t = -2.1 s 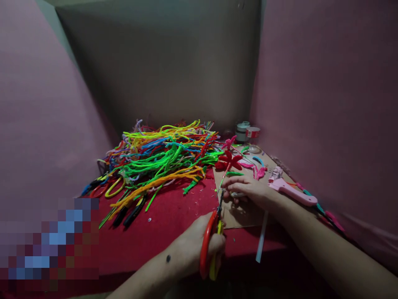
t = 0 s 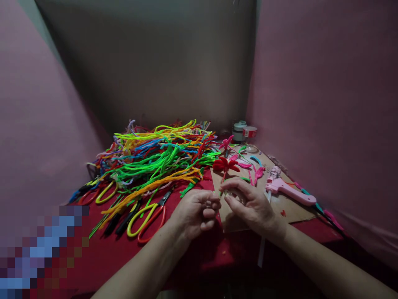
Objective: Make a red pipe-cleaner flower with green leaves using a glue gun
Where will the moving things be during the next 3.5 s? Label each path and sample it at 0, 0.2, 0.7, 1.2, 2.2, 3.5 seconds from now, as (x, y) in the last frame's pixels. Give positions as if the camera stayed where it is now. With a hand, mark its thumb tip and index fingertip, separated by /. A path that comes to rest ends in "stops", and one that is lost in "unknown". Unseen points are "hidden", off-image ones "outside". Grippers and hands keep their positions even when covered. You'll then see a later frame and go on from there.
red pipe-cleaner flower: (226, 166) (226, 166) (226, 166) (200, 136) (176, 136) (196, 147)
green pipe-cleaner leaf: (241, 179) (233, 180) (237, 179) (217, 142) (191, 149) (197, 187)
left hand: (219, 200)/(215, 204) (226, 212)/(224, 217) (226, 188)/(221, 192) (212, 167)/(206, 171) (204, 168)/(203, 172) (205, 176)/(209, 172)
right hand: (227, 197)/(222, 192) (235, 205)/(230, 195) (232, 216)/(230, 210) (219, 182)/(215, 189) (208, 183)/(202, 194) (204, 171)/(204, 185)

